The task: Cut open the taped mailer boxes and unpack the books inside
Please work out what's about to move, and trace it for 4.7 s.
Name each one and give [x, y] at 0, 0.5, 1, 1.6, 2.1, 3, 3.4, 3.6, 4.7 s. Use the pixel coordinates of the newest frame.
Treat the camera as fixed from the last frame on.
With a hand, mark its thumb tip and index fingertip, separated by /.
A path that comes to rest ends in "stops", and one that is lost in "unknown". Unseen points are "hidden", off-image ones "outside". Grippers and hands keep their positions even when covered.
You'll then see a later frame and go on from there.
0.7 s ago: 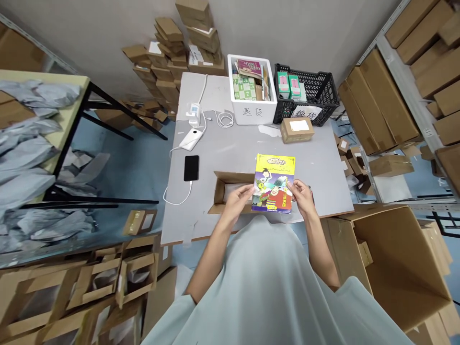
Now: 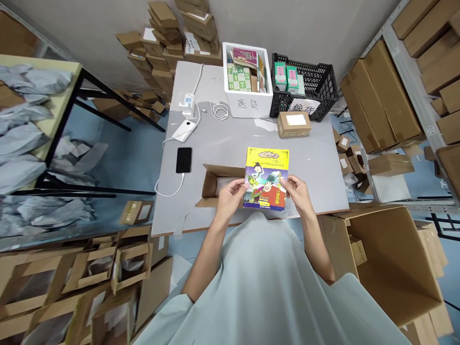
yellow and blue cartoon book: [266, 178] [262, 177] [273, 177] [270, 187] [261, 177] [263, 188] [260, 176] [265, 175] [257, 172]
left hand: [251, 183]/[249, 182] [254, 183]/[249, 183] [271, 199]/[270, 189] [254, 197]/[256, 195] [253, 196]/[253, 191] [254, 199]/[253, 196] [256, 191]/[255, 190] [261, 195]/[262, 189] [251, 184]/[251, 183]
right hand: [280, 179]/[280, 183] [276, 185]/[277, 178] [272, 184]/[274, 183] [275, 191]/[273, 185] [252, 200]/[260, 183] [270, 191]/[270, 188] [253, 194]/[257, 182] [248, 192]/[255, 186] [273, 182]/[275, 171]

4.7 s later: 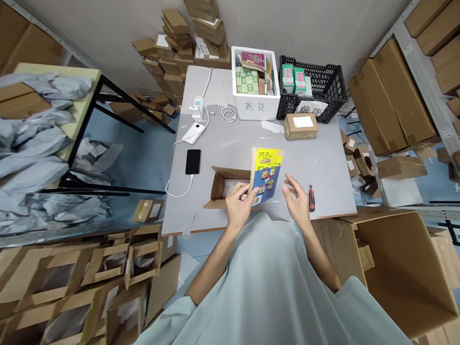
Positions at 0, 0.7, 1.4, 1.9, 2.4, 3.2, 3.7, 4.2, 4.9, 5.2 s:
yellow and blue cartoon book: [265, 175] [271, 189] [261, 198] [268, 185] [269, 185] [272, 181] [267, 198] [266, 185] [272, 181] [271, 178]
left hand: [260, 187]/[259, 186] [257, 192]/[255, 187] [247, 188]/[250, 185] [249, 187]/[249, 175] [252, 186]/[251, 189] [248, 184]/[252, 175] [251, 190]/[251, 192] [258, 185]/[257, 182] [256, 183]/[254, 180] [259, 184]/[257, 184]
right hand: [281, 186]/[282, 174] [284, 190]/[275, 186] [281, 195]/[273, 189] [284, 185]/[280, 173] [286, 182]/[284, 189] [286, 185]/[283, 181] [284, 194]/[285, 206] [278, 184]/[275, 179] [282, 184]/[278, 183] [282, 181]/[280, 178]

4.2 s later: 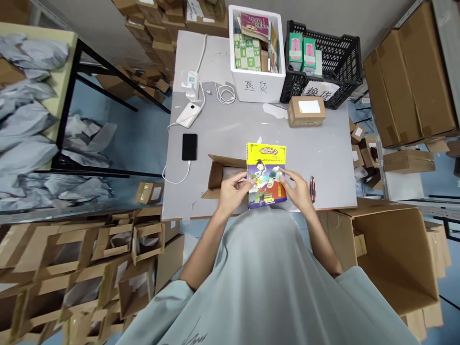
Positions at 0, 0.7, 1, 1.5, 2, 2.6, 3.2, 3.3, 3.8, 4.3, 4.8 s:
yellow and blue cartoon book: [267, 175] [273, 172] [272, 169] [273, 166] [271, 178] [261, 181] [260, 122] [259, 83] [249, 23] stops
open cardboard mailer box: [226, 177] [226, 177] [226, 177] [226, 177] [226, 177] [226, 177] [226, 177] [226, 177] [226, 177] [231, 179] [221, 188]
left hand: [259, 179]/[257, 175] [256, 177]/[254, 172] [259, 179]/[257, 178] [272, 190]/[275, 183] [250, 188]/[253, 185] [235, 199]/[244, 178] [233, 138]/[233, 118] [232, 95]/[227, 74] [203, 148]/[204, 144] [207, 180]/[209, 181] [207, 200]/[204, 194]
right hand: [280, 178]/[277, 172] [285, 180]/[280, 177] [285, 176]/[282, 171] [271, 178]/[270, 176] [276, 180]/[274, 175] [263, 197]/[262, 184] [264, 136]/[264, 130] [265, 91]/[267, 92] [266, 151]/[271, 153] [259, 186]/[261, 186] [247, 194]/[255, 190]

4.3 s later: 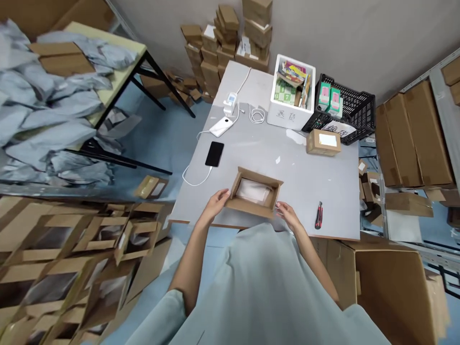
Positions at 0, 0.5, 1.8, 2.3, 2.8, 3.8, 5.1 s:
open cardboard mailer box: [254, 193] [244, 199] outside outside outside outside hidden
left hand: [232, 190]/[230, 190] [227, 208]/[223, 202] outside outside outside outside outside/[204, 338]
right hand: [276, 204]/[276, 204] [265, 210]/[270, 207] outside outside outside outside outside

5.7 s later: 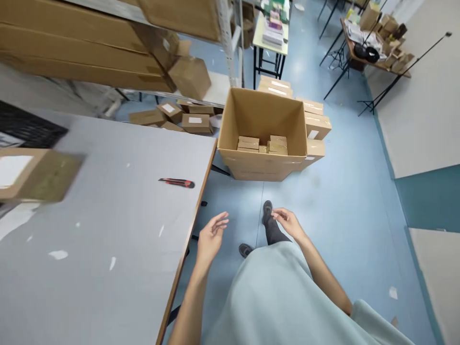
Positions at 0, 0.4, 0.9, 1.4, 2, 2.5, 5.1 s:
taped cardboard mailer box: hidden [277, 164] [277, 164] [277, 164] [277, 164] [277, 174] [167, 213]
taped cardboard mailer box: [277, 151] [277, 151] [277, 151] [277, 151] [277, 151] [277, 151] [65, 273]
left hand: [224, 227]/[226, 215] [255, 170]/[255, 167] [267, 154]/[267, 160] [266, 158]/[266, 163] [261, 162]/[261, 165] [268, 165]/[263, 166] [120, 239]/[121, 246]
right hand: [272, 214]/[271, 213] [280, 166]/[277, 166] [278, 154]/[278, 159] [278, 158]/[278, 163] [279, 162]/[279, 164] [282, 167]/[288, 168] [60, 234]/[46, 230]

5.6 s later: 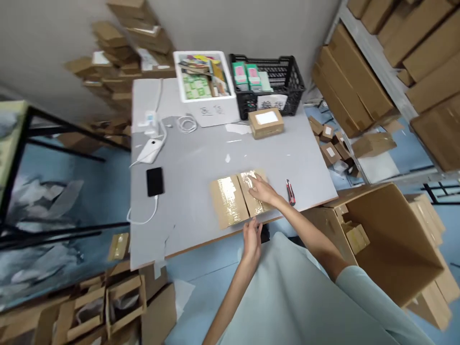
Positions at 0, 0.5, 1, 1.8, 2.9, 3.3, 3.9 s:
taped cardboard mailer box: [255, 193] [234, 183] stops
taped cardboard mailer box: [352, 239] [352, 239] [352, 239] [347, 233] [341, 240] [341, 236] [371, 216]
taped cardboard mailer box: [359, 233] [359, 233] [359, 233] [359, 233] [354, 235] [360, 246] [424, 250]
left hand: [255, 218]/[255, 217] [333, 227]/[330, 223] [362, 245]/[359, 240] [341, 235]/[352, 228] [338, 234]/[344, 235] [338, 237]/[347, 239] [362, 233]/[361, 206]
right hand: [252, 191]/[248, 178] [355, 248]/[354, 248] [376, 263]/[374, 262] [345, 239]/[354, 232] [346, 235]/[356, 231] [353, 248]/[365, 245] [408, 254]/[444, 270]

